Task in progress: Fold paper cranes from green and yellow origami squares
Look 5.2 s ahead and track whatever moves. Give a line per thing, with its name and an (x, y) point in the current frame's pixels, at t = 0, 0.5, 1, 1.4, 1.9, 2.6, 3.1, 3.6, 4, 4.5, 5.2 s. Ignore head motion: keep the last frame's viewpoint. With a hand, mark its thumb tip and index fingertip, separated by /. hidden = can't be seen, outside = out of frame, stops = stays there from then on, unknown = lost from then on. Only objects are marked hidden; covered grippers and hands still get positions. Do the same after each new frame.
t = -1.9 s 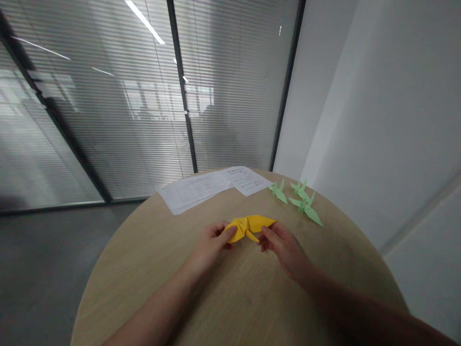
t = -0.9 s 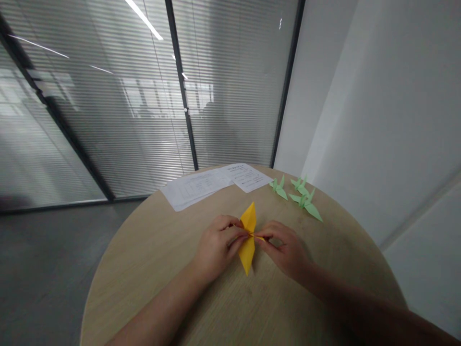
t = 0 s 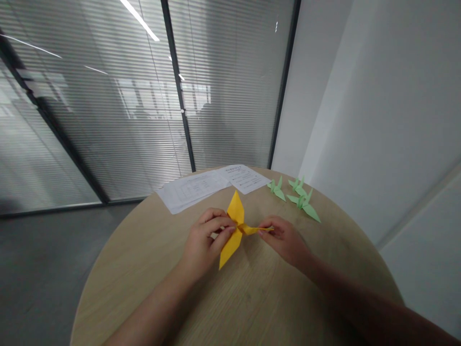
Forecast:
yellow origami paper: (238, 229) (244, 236) (254, 226) (245, 242) (246, 246) (250, 251) (252, 243) (251, 238) (251, 240) stops
left hand: (231, 227)/(237, 229) (236, 233)/(243, 236) (230, 221)/(235, 220) (242, 225)/(243, 235) (244, 234)/(241, 234) (239, 239)/(241, 239) (240, 238)/(240, 229) (235, 232)/(236, 234) (243, 239)/(245, 229) (241, 234)/(233, 239) (239, 230)/(232, 222)
right hand: (257, 232)/(258, 234) (253, 238)/(250, 221) unknown

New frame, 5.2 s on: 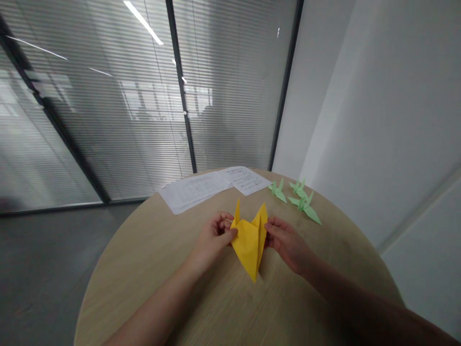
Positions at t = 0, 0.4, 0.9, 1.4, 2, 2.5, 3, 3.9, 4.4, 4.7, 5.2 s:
yellow origami paper: (249, 241) (250, 233) (254, 231) (249, 233) (246, 235) (242, 234) (232, 237) (245, 222) (247, 217) (247, 217) (250, 223)
left hand: (241, 229)/(234, 222) (238, 226)/(233, 225) (229, 217)/(247, 230) (234, 230)/(231, 214) (237, 229)/(232, 207) (229, 223)/(233, 221) (223, 223)/(228, 216) (230, 239)/(229, 238) (237, 243)/(243, 245) (237, 241)/(243, 245) (240, 241)/(246, 248)
right hand: (263, 224)/(265, 230) (265, 224)/(266, 228) (268, 237)/(265, 237) (268, 240)/(268, 244) (260, 251)/(251, 248) (264, 236)/(259, 237) (260, 240)/(255, 242) (265, 228)/(266, 219) unknown

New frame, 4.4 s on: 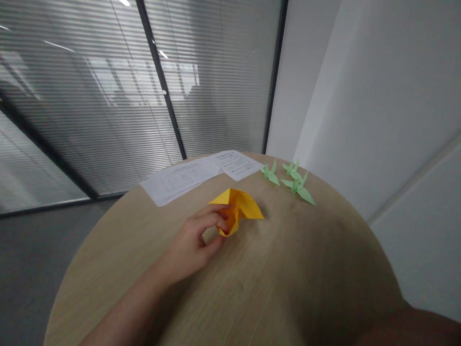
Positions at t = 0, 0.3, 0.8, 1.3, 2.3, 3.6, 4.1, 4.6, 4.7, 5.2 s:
yellow origami paper: (235, 208) (235, 207) (239, 214) (252, 228) (250, 233) (242, 214) (243, 215) (238, 215) (239, 211) (232, 203)
left hand: (225, 236)/(231, 239) (225, 235)/(231, 238) (227, 234)/(235, 241) (227, 231)/(237, 220) (228, 240)/(236, 229) (218, 211)/(224, 216) (213, 207)/(217, 215) (222, 213)/(214, 195) (230, 218)/(230, 213) (230, 219)/(228, 234)

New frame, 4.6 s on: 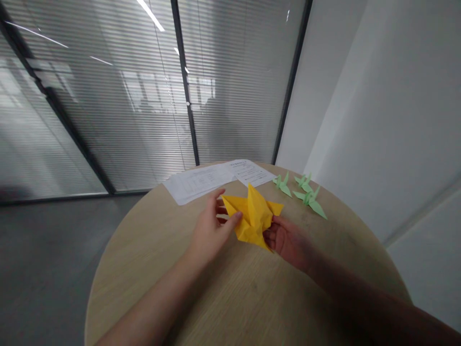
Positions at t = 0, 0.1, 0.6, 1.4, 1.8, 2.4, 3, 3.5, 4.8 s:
yellow origami paper: (253, 216) (254, 214) (248, 205) (253, 217) (253, 215) (255, 213) (259, 204) (253, 211) (252, 208)
left hand: (239, 213)/(232, 196) (246, 218)/(245, 214) (246, 219)/(242, 233) (243, 214)/(244, 233) (242, 217)/(238, 219) (238, 224)/(245, 224) (237, 220)/(242, 221) (237, 221)/(237, 219) (224, 210)/(233, 212)
right hand: (266, 215)/(260, 216) (267, 213)/(260, 215) (261, 229)/(267, 232) (264, 226)/(270, 236) (264, 227)/(270, 237) (266, 224)/(272, 233) (271, 223)/(274, 232) (267, 222)/(267, 233) (277, 216)/(280, 229)

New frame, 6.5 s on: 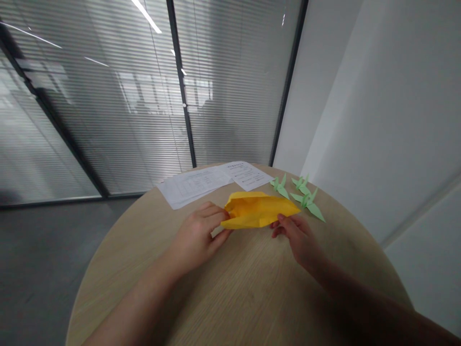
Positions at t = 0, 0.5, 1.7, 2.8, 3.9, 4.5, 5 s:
yellow origami paper: (258, 210) (247, 218) (237, 221) (238, 218) (233, 227) stops
left hand: (231, 227)/(234, 227) (239, 239)/(242, 248) (214, 214)/(223, 215) (209, 220)/(215, 212) (238, 238)/(235, 225) (229, 230)/(220, 216) (230, 231)/(220, 217)
right hand: (277, 215)/(272, 228) (266, 233)/(256, 223) (261, 242)/(255, 244) (272, 223)/(265, 227) (249, 245)/(248, 226) (251, 235)/(251, 220) (232, 215)/(230, 206)

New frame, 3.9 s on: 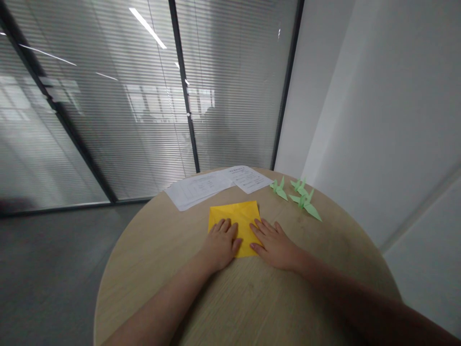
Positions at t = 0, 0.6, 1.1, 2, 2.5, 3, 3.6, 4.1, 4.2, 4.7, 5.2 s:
yellow origami paper: (236, 227) (236, 225) (235, 229) (237, 246) (236, 244) (234, 240) (238, 234) (239, 235) (241, 235) (241, 236) (245, 233)
left hand: (240, 237)/(237, 225) (232, 229)/(223, 217) (233, 231)/(224, 218) (231, 230)/(229, 219) (227, 226)/(220, 215) (206, 222)/(197, 220) (212, 229)/(203, 211) (210, 219)/(201, 205) (209, 219)/(201, 206) (216, 227)/(212, 212) (220, 234)/(222, 228)
right hand: (250, 243)/(249, 226) (252, 234)/(253, 221) (234, 216)/(232, 208) (248, 237)/(246, 223) (249, 236)/(248, 220) (250, 235)/(252, 219) (256, 229)/(259, 214) (258, 228)/(257, 220) (260, 227)/(258, 225) (262, 225)/(261, 228) (265, 223)/(264, 226)

